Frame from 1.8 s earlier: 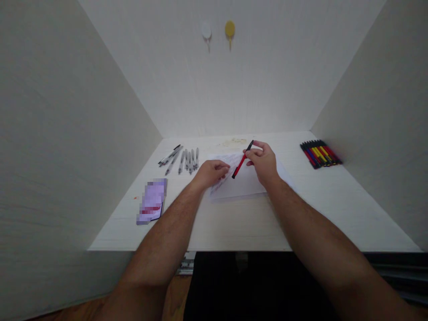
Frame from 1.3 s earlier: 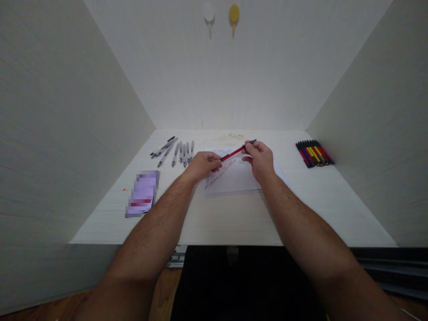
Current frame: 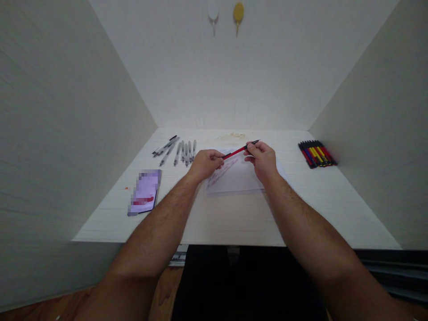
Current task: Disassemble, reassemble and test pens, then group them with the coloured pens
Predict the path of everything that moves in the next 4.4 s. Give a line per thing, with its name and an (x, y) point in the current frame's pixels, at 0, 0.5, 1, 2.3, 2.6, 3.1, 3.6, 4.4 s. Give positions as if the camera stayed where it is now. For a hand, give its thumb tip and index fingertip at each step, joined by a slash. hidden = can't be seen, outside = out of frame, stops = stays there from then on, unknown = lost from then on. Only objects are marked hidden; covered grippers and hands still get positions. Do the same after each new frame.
red pen with black grip: (239, 151) (237, 152) (238, 153) (239, 152) (241, 151) (243, 149) (242, 147) (255, 138)
left hand: (223, 162)/(225, 159) (226, 161)/(225, 160) (226, 162)/(226, 167) (230, 163)/(227, 164) (228, 159)/(229, 162) (231, 164)/(228, 162) (231, 164)/(228, 162) (219, 163)/(220, 164)
right hand: (247, 144)/(251, 150) (249, 142)/(250, 148) (250, 143)/(247, 140) (248, 145)/(249, 145) (243, 146)/(244, 148) (234, 155)/(236, 154) (232, 159)/(235, 157) (246, 146)/(249, 145)

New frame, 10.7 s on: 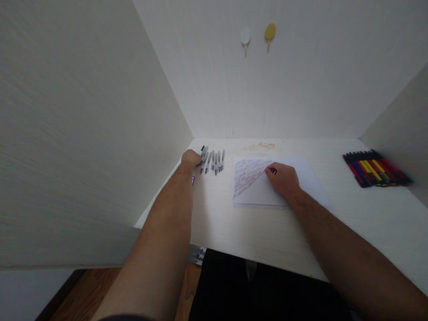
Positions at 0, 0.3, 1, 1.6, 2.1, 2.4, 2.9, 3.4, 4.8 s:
clear pen barrel with black clip: hidden hidden hidden (244, 167) (253, 178) stops
black pen grip section: hidden hidden hidden (253, 156) (261, 169) stops
right hand: (268, 169)/(267, 171) (268, 169)/(267, 171) (268, 169)/(267, 171) (268, 167)/(268, 170) (266, 160)/(269, 170) (267, 160)/(269, 170) (267, 160)/(270, 170) (267, 160)/(271, 170) (265, 163)/(267, 169)

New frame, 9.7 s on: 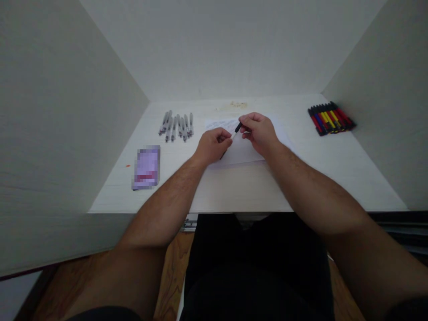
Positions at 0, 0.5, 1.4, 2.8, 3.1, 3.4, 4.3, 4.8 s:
clear pen barrel with black clip: (232, 138) (224, 144) (230, 141) (229, 137) (227, 137) (227, 137) (225, 137) (223, 137)
black pen grip section: (239, 128) (234, 123) (237, 130) (236, 127) (241, 118) (246, 113) (254, 108) (265, 106)
thin ink refill: hidden hidden hidden hidden hidden hidden (239, 125) (247, 118)
right hand: (238, 116)/(244, 122) (233, 116)/(235, 117) (237, 118)/(242, 121) (235, 118)/(238, 120) (233, 122)/(239, 127) (237, 112)/(242, 120) (247, 105)/(250, 114) (258, 103)/(259, 111)

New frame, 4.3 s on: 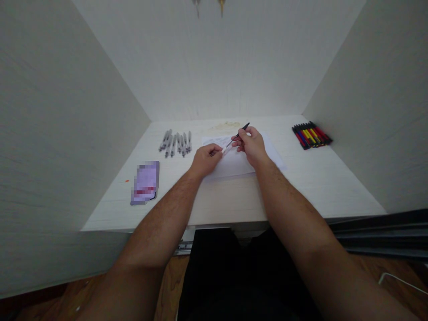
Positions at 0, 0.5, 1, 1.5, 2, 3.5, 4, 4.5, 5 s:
clear pen barrel with black clip: (221, 152) (219, 151) (217, 161) (219, 165) stops
black pen grip section: (245, 128) (254, 126) (246, 130) (241, 133) (233, 135) (224, 160) stops
thin ink refill: (233, 141) (240, 135) (234, 144) (232, 146) (226, 148) (224, 149) (220, 145) (223, 145) (226, 145)
right hand: (239, 125)/(242, 132) (249, 123)/(250, 129) (239, 131)/(242, 135) (235, 135)/(238, 138) (228, 136)/(232, 140) (228, 141)/(229, 142) (235, 139)/(236, 141) (231, 153)/(232, 154) (227, 147)/(227, 149)

